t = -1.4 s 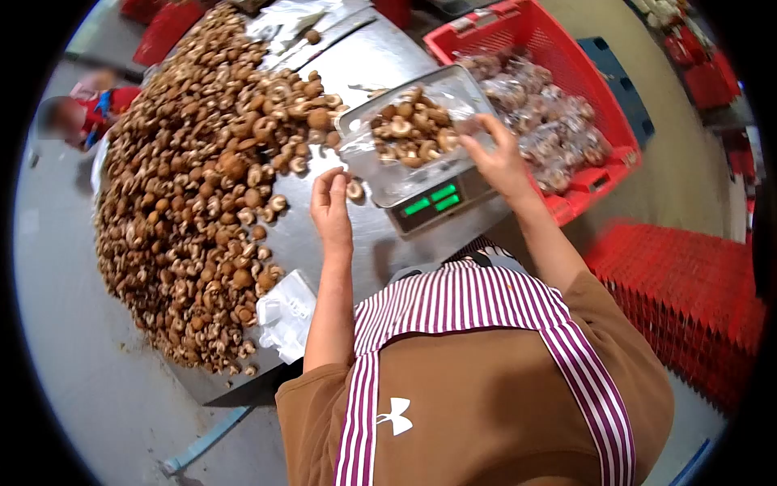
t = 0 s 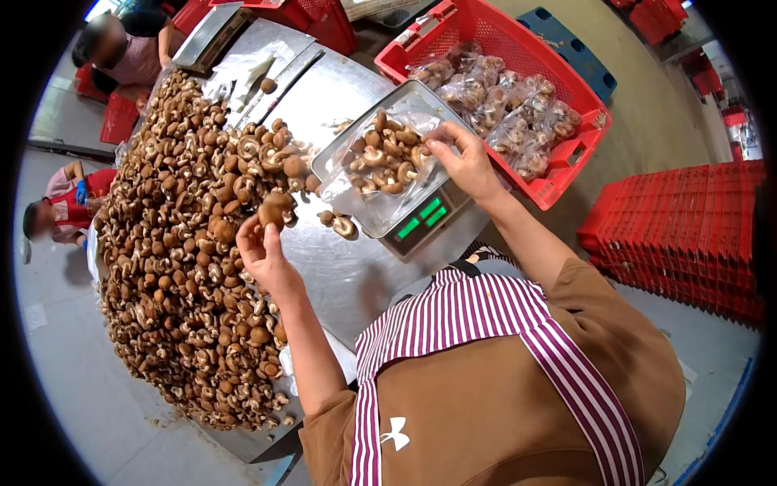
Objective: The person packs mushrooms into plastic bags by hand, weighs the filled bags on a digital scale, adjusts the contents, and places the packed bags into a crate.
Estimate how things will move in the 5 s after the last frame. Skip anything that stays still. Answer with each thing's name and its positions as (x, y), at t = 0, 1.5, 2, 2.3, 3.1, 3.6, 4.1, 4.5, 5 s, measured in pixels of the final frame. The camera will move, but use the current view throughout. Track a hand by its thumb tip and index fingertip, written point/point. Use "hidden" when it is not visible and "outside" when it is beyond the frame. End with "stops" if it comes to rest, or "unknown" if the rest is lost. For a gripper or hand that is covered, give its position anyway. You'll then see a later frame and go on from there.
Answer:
clear plastic bag of mushrooms: (385, 158) (380, 161) (380, 161) (380, 161) (386, 156) (406, 172) (403, 181) (381, 182) (404, 194)
left hand: (266, 223)/(256, 217) (351, 211)/(342, 217) (321, 228)/(312, 218) (320, 222)/(312, 221) (332, 202)/(318, 200) (338, 157)/(345, 150) (353, 165)/(352, 161) (312, 151)/(323, 156) (343, 152)/(359, 153)
right hand: (431, 145)/(427, 141) (437, 153)/(440, 123) (452, 141)/(449, 127) (450, 150)/(445, 136) (443, 139)/(448, 136) (412, 128)/(393, 127) (399, 155)/(397, 149) (397, 197)/(400, 191) (379, 157)/(379, 159)

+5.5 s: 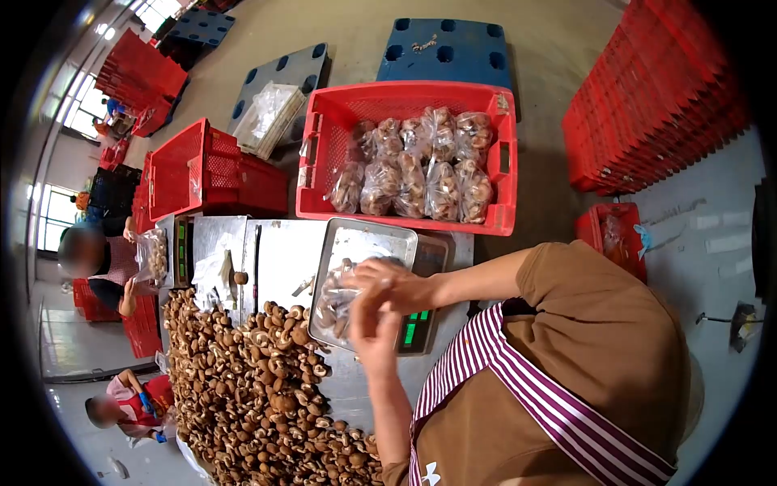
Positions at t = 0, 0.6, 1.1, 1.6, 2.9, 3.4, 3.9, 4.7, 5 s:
clear plastic bag of mushrooms: (344, 304) (410, 135) (404, 130) (410, 126) stops
left hand: (391, 307)/(380, 285) (391, 279)/(382, 265) (386, 311)/(381, 302) (391, 421)/(392, 423) unknown
right hand: (365, 314)/(348, 288) (391, 123)/(382, 124) (397, 153)/(386, 149) (338, 342)/(341, 345) unknown

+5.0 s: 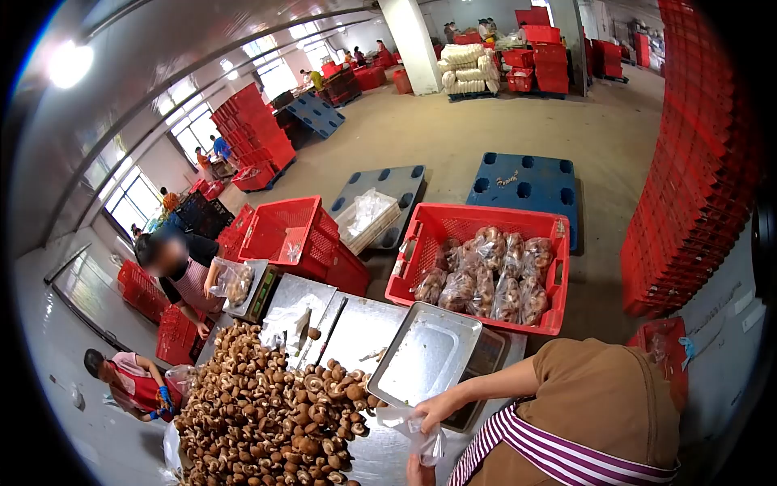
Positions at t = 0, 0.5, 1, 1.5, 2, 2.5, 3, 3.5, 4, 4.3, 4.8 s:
clear plastic bag of mushrooms: (415, 435) (420, 437) (401, 403) (399, 412) (399, 421) (408, 429) (431, 442) (436, 441) (442, 420) (437, 446) (428, 424)
left hand: (418, 450)/(419, 441) (422, 440)/(421, 432) (390, 438)/(391, 423) (400, 436)/(400, 427) (393, 444)/(395, 444) (383, 446)/(388, 445) (406, 431)/(412, 430) (409, 434)/(413, 435) (392, 460)/(384, 460) (421, 444)/(406, 436) (406, 457)/(400, 452)
right hand: (422, 433)/(410, 433) (433, 433)/(412, 438) (415, 382)/(405, 382) (409, 385)/(399, 387) (409, 402)/(399, 403) (408, 394)/(398, 382) (413, 443)/(414, 433) (425, 423)/(426, 423) (418, 392)/(420, 395) (409, 430)/(410, 425) (416, 391)/(411, 389)

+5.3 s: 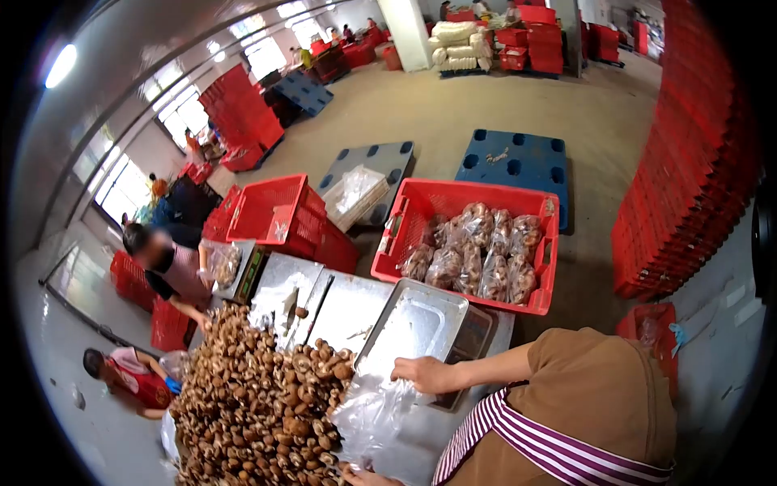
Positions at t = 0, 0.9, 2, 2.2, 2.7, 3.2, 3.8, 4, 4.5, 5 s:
clear plastic bag of mushrooms: (374, 416) (381, 450) (353, 440) (353, 437) (343, 433) (312, 423) (303, 425) (303, 429) (309, 432) (337, 438)
left hand: (355, 464)/(343, 462) (372, 471)/(373, 467) (358, 475)/(357, 465) (356, 469)/(354, 458) (339, 463)/(341, 453) (301, 452)/(315, 443) (291, 445)/(296, 445) (292, 441)/(284, 448) (286, 436)/(286, 440) (345, 443)/(344, 437)
right hand: (410, 378)/(394, 379) (381, 416)/(386, 419) (352, 395)/(350, 400) (351, 396)/(352, 401) (343, 391)/(344, 397) (293, 392)/(304, 390) (285, 410)/(293, 399) (285, 410)/(288, 394) (289, 429)/(286, 414) (335, 423)/(340, 426)

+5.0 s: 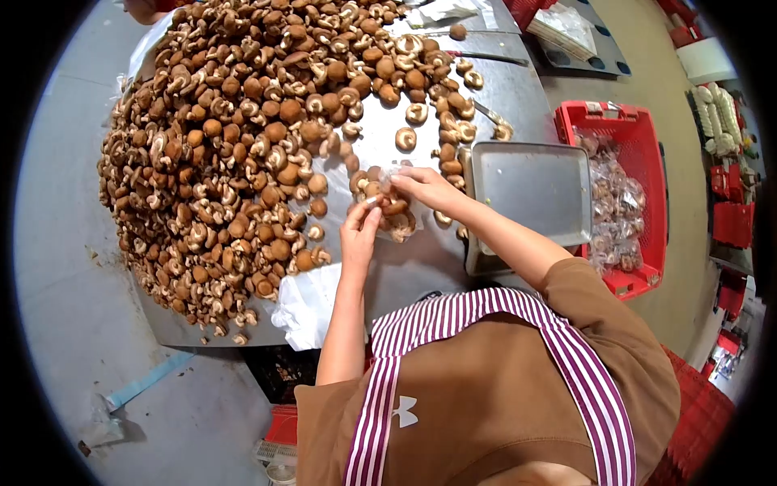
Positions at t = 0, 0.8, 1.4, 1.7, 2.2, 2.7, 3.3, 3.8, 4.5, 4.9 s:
clear plastic bag of mushrooms: (385, 204) (474, 266) (550, 219) (552, 222) (558, 225) (550, 230) stops
large brown mushroom: hidden (498, 315) (571, 259) (574, 261) (569, 256) (565, 252) (579, 272) (444, 285) (391, 261) (391, 261)
small brown mushroom: hidden hidden (364, 183) (364, 183) (364, 183) (364, 183) (364, 183) (364, 183) (364, 183) (351, 158)
left hand: (375, 210)/(378, 199) (398, 320)/(413, 305) (517, 238)/(518, 237) (535, 248)/(533, 240) (549, 254)/(545, 253) (528, 269)/(528, 266) (520, 271)/(519, 259) (429, 265)/(451, 261) (393, 241)/(382, 231) (369, 187)/(359, 167)
right hand: (393, 179)/(388, 183) (607, 232)/(581, 229) (624, 242)/(619, 226) (619, 252)/(619, 234) (580, 261)/(576, 247) (567, 250)/(574, 231) (589, 277)/(588, 251) (606, 280)/(606, 266) (615, 277)/(613, 268) (632, 278)/(631, 268)

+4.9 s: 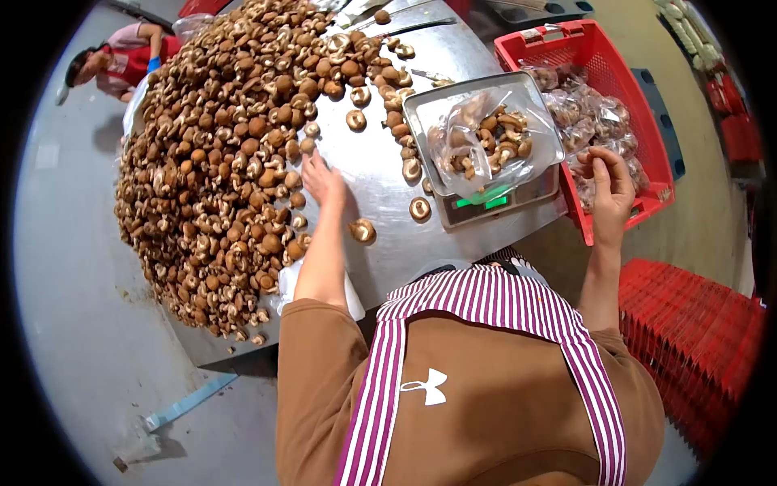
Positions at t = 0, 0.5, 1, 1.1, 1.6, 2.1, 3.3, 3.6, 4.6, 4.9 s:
clear plastic bag of mushrooms: (486, 140) (486, 140) (495, 143) (494, 143) (499, 135) (516, 123) (483, 141) (512, 137) (588, 81) (597, 89)
left hand: (332, 169)/(318, 154) (450, 128)/(449, 112) (445, 185)/(438, 151) (433, 183)/(427, 167) (447, 192)/(437, 179) (475, 109)/(481, 106) (393, 119)/(397, 124) (500, 133)/(498, 130) (560, 116)/(553, 104) (468, 169)/(466, 159)
right hand: (597, 160)/(591, 150) (537, 137)/(556, 104) (564, 144)/(566, 134) (561, 137)/(562, 129) (568, 112)/(558, 114) (560, 103)/(543, 99) (516, 161)/(514, 164) (496, 101)/(482, 112) (596, 65)/(591, 58) (590, 92)/(588, 87)

